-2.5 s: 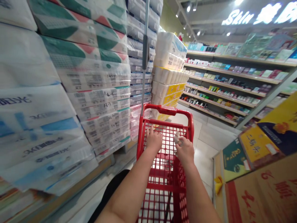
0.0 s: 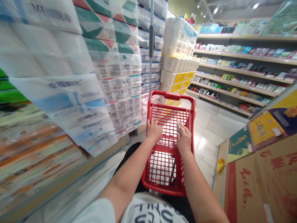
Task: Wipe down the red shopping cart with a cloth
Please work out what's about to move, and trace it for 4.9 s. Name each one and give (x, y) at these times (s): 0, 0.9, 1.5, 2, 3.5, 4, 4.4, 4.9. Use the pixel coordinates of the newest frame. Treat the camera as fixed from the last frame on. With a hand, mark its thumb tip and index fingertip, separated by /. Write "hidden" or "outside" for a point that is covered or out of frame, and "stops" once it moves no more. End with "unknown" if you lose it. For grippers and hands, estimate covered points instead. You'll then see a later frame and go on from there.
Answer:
small whitish patterned cloth: (179, 127) (170, 130) (163, 133) (174, 130) (172, 135) (169, 133) (171, 132) (174, 134)
right hand: (179, 135)/(175, 126) (174, 137)/(169, 128) (165, 140)/(161, 132) (172, 135)/(173, 127) (176, 139)/(172, 133) (171, 139)/(170, 130) (172, 135)/(171, 127) (174, 137)/(173, 131)

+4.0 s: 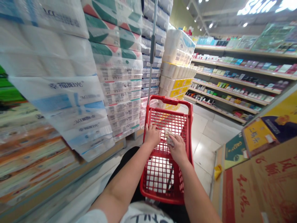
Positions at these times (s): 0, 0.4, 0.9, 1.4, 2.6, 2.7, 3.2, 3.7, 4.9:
small whitish patterned cloth: (168, 138) (170, 136) (173, 138) (168, 142) (179, 138) (180, 138) (175, 136) (175, 135) (174, 138)
right hand: (171, 143)/(169, 134) (171, 140)/(170, 131) (173, 141)/(172, 136) (168, 142)/(170, 132) (180, 137)/(184, 131) (177, 137)/(184, 132) (179, 140)/(177, 132) (176, 142)/(170, 134) (173, 143)/(171, 134)

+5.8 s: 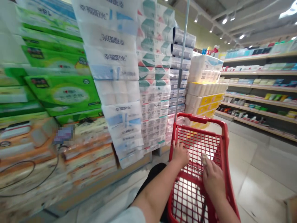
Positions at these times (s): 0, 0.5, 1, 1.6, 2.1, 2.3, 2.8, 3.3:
small whitish patterned cloth: (204, 159) (196, 161) (203, 158) (209, 159) (202, 159) (206, 157) (209, 159) (193, 158)
right hand: (202, 169)/(200, 157) (201, 173)/(194, 163) (209, 172)/(199, 158) (214, 171)/(206, 158) (206, 170)/(196, 161) (212, 170)/(203, 159) (212, 170)/(206, 156) (200, 170)/(193, 160)

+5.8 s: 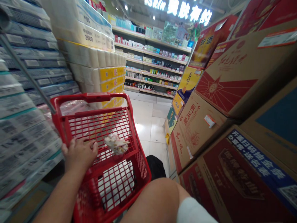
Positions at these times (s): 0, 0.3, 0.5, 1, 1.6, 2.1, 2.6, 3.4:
red shopping cart: (106, 156) (106, 159) (105, 166) (102, 162) (102, 161) (100, 161) (106, 160) (107, 164)
small whitish patterned cloth: (116, 144) (116, 144) (112, 146) (117, 120) (87, 127) (95, 117) (124, 120) (101, 158)
left hand: (95, 144)/(93, 143) (93, 145)/(94, 144) (92, 146)/(94, 145) (90, 143)/(91, 147) (89, 142)/(90, 145) (87, 142)/(89, 146) (90, 142)/(90, 144) (92, 144)/(92, 148)

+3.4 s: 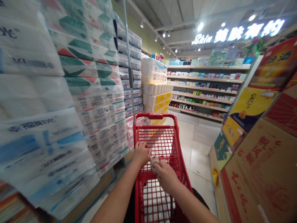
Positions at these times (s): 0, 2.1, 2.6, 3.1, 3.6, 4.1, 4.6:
red shopping cart: (159, 170) hidden (197, 161) (184, 164) (181, 160) stops
small whitish patterned cloth: (155, 164) hidden (167, 162) (162, 155) (168, 140) (169, 140) (167, 147)

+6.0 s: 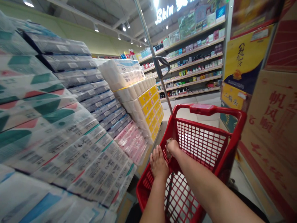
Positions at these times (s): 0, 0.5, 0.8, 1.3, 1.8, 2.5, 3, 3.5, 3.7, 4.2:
red shopping cart: (188, 166) (189, 168) (189, 169) (189, 168) (190, 166) (195, 160) (194, 160) (193, 161) (194, 163) (197, 176)
small whitish patterned cloth: hidden (168, 134) (167, 136) (167, 146) (168, 144) (170, 142) (174, 130) (173, 134) (171, 131) (166, 144)
left hand: (163, 160)/(160, 147) (162, 162)/(160, 148) (162, 162)/(160, 148) (162, 162)/(159, 149) (163, 156)/(159, 143) (167, 151)/(163, 139) (165, 151)/(163, 139) (168, 143)/(167, 131) (168, 147)/(166, 136) (163, 151)/(161, 138)

